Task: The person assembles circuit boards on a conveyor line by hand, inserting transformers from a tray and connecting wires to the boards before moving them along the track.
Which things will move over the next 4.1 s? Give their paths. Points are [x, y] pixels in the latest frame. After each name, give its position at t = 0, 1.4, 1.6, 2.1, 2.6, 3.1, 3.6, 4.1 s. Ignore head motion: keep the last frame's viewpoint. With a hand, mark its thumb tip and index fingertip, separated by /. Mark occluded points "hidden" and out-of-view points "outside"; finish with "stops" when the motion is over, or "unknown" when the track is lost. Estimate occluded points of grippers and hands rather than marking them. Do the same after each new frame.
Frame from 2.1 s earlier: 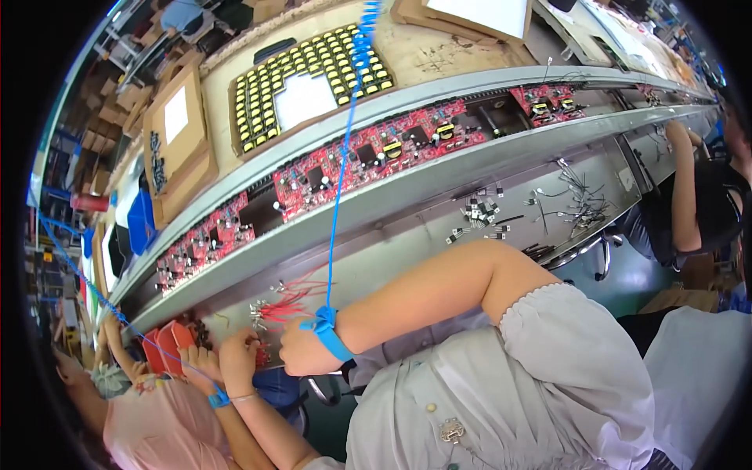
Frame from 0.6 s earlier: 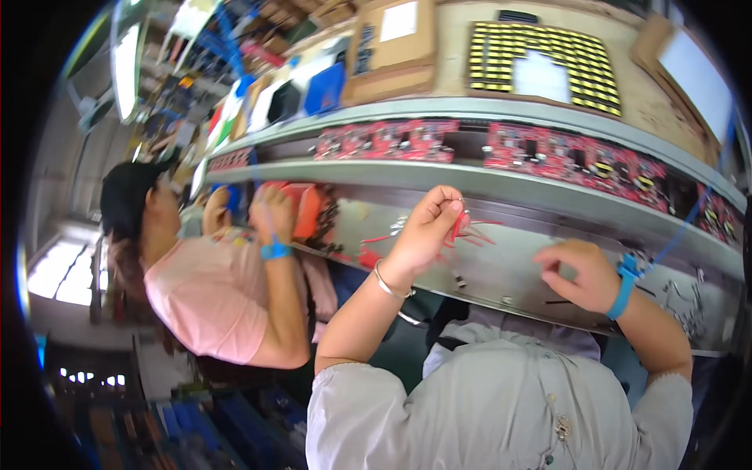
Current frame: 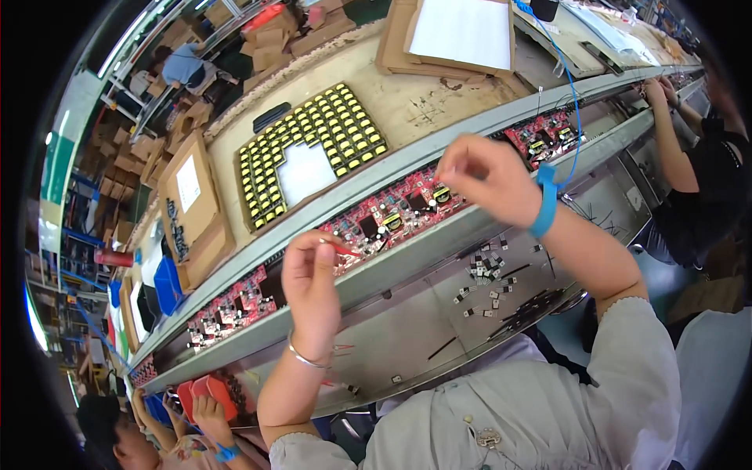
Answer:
short red wire: [342, 249] [394, 213] stops
black wire with metal terminal: hidden hidden hidden hidden hidden [565, 233] [556, 222] [458, 142]
left hand: [330, 245]/[330, 242] [373, 210]/[369, 209] [378, 205]/[376, 205] [373, 204]/[372, 193] [223, 232]/[226, 223] [198, 273]/[197, 270] [336, 378]/[331, 359] [322, 344]/[320, 343]
right hand: [439, 188]/[445, 185] [458, 179]/[442, 152] [514, 181]/[502, 162] [560, 232]/[559, 226] [568, 245]/[565, 241] [570, 236]/[567, 233] [560, 222]/[559, 220] [458, 158]/[465, 156]

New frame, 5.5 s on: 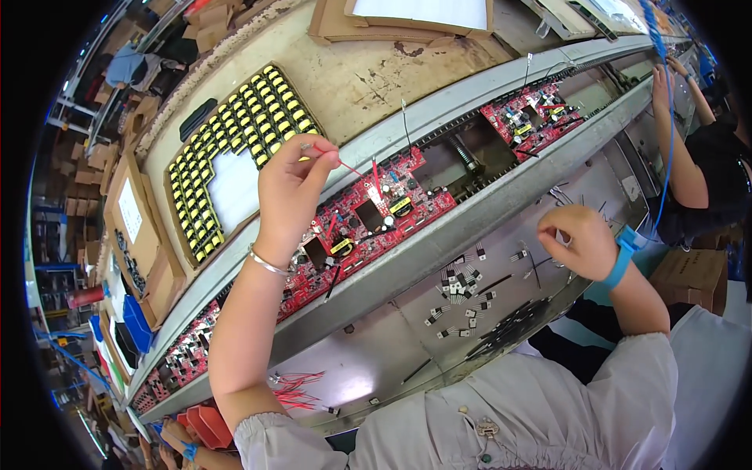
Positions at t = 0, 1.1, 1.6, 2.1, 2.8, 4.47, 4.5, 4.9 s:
red wire with metal terminal: [344, 163] [371, 163] [383, 144] [381, 155] [377, 172] stops
black wire with metal terminal: hidden hidden hidden hidden [412, 240] [353, 191] stops
left hand: [330, 155]/[327, 148] [356, 159]/[364, 153] [382, 157]/[373, 128] [292, 389]/[289, 364] [295, 395]/[295, 390] [297, 227]/[277, 223] [299, 227]/[279, 224] [313, 221]/[291, 220]
right hand: [544, 242]/[545, 232] [538, 257]/[536, 242] [543, 253]/[542, 241] [547, 272]/[548, 266] [438, 256]/[425, 256] [360, 193]/[355, 194] stops

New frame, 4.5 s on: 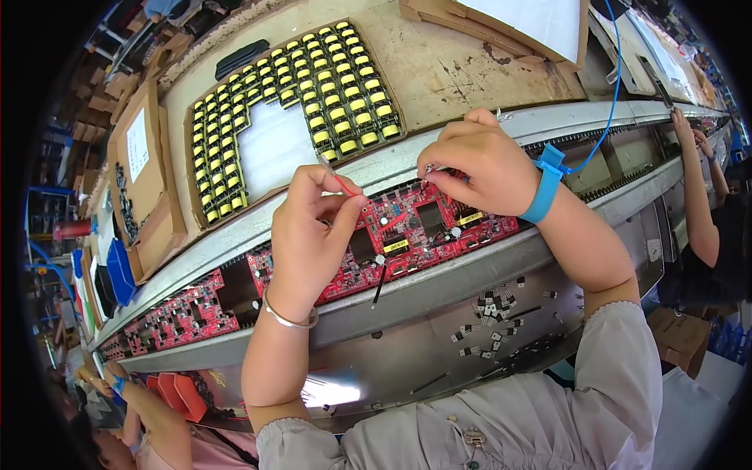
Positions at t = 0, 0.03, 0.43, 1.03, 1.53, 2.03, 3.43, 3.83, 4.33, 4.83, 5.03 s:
red circuit board with transformers: [431, 219] [431, 219] [431, 219] [431, 219] [377, 255] [571, 180] [622, 188] stops
red circuit board: [335, 261] [335, 261] [335, 261] [335, 261] [297, 275] [306, 261] [357, 251] stops
red wire with metal terminal: [344, 184] [344, 185] [355, 179] [374, 181] [350, 165] [565, 114] hidden hidden hidden hidden hidden
left hand: [354, 195]/[332, 184] [356, 196]/[334, 186] [371, 193]/[347, 184] [366, 211]/[362, 195] [247, 323]/[242, 310] [245, 322]/[242, 307] [385, 404]/[385, 399] [370, 405]/[371, 400] [365, 402]/[365, 399] [300, 309]/[297, 304] [309, 297]/[310, 295]
right hand: [435, 177]/[432, 176] [435, 176]/[431, 176] [439, 176]/[432, 173] [453, 200]/[453, 197] [377, 267]/[369, 260] [560, 176]/[555, 172] [430, 269]/[420, 259] [406, 256]/[403, 252] [407, 259]/[405, 261] [478, 361]/[470, 351] [478, 362]/[471, 354]

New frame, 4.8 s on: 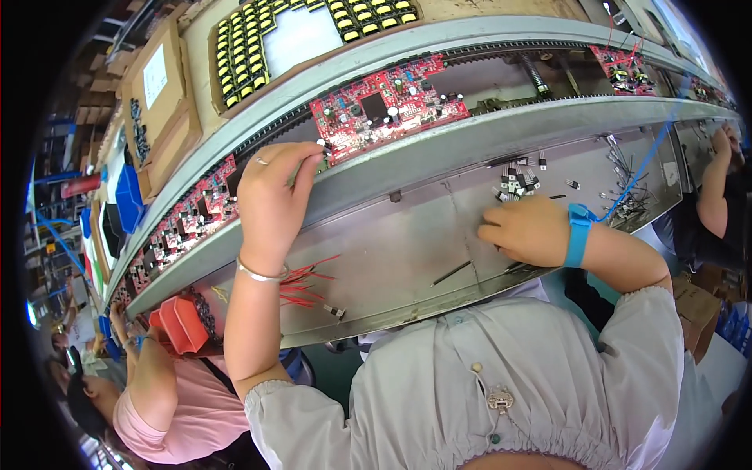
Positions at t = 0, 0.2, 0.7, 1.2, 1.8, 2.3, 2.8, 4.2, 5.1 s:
small black transistor: hidden hidden hidden [494, 235] [409, 117] hidden hidden hidden hidden
left hand: [315, 158]/[313, 148] [325, 151]/[326, 144] [334, 156]/[335, 151] [311, 250]/[323, 229] [339, 315]/[344, 307] [321, 257]/[321, 248] [332, 144]/[333, 135] [347, 146]/[348, 144] [298, 123]/[303, 93]
right hand: [503, 246]/[493, 232] [502, 248]/[494, 237] [503, 246]/[496, 238] [503, 233]/[492, 231] [420, 113]/[418, 108] [418, 118]/[416, 115] [418, 123]/[416, 125] [440, 116]/[429, 114] [369, 53]/[353, 49]

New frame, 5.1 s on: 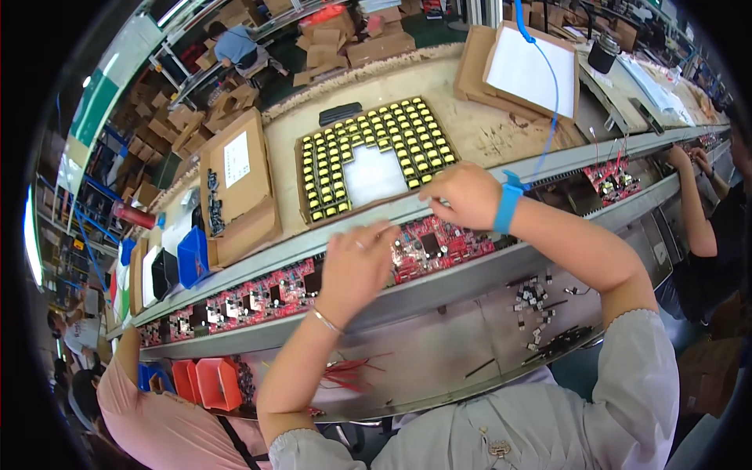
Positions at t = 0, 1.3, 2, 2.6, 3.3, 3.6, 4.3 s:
yellow and black transformer: hidden [373, 231] [378, 260] [385, 263] [390, 257] [395, 252] [401, 244]
yellow and black transformer: hidden [475, 219] [454, 243] stops
left hand: [384, 251]/[391, 230] [359, 228]/[377, 213] [377, 267]/[375, 248] [382, 269]/[383, 251] [387, 267]/[389, 249] [392, 262]/[394, 245] [399, 253]/[401, 235]
right hand: [436, 207]/[424, 200] [482, 214]/[458, 216] [461, 249]/[449, 238] stops

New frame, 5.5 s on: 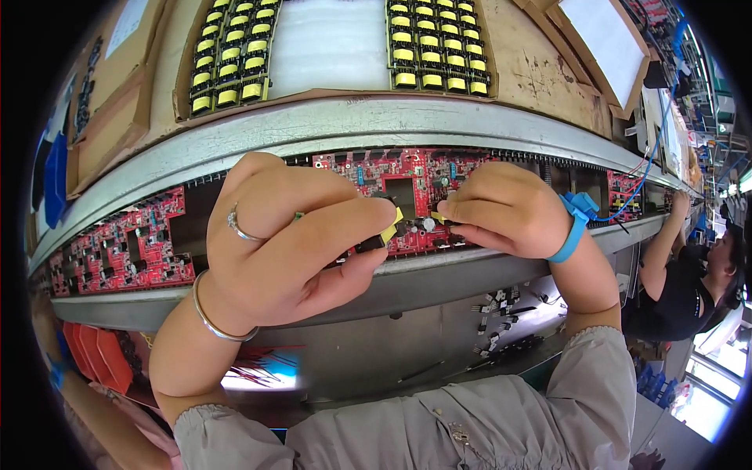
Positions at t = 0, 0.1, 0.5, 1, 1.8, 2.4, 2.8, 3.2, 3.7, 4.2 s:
yellow and black transformer: [383, 230] [383, 231] [392, 231] [373, 218] [368, 201] [368, 211] [422, 189] [463, 196] [373, 237] [373, 237]
yellow and black transformer: [444, 217] [445, 218] [444, 217] [446, 214] [498, 187] stops
left hand: [362, 240]/[381, 212] [363, 239]/[385, 212] [362, 246]/[380, 217] [352, 235]/[375, 199] [351, 203]/[373, 182] [352, 198]/[378, 181] [384, 180]/[390, 164] [402, 164]/[404, 147] [265, 157]/[293, 48] unknown
right hand: [460, 229]/[449, 211] [459, 229]/[447, 210] [461, 230]/[446, 211] [456, 228]/[446, 206] [565, 337]/[563, 330] [562, 343]/[561, 338] [573, 328]/[572, 323] [587, 291]/[588, 283] [564, 280]/[569, 275] [612, 284]/[614, 281]

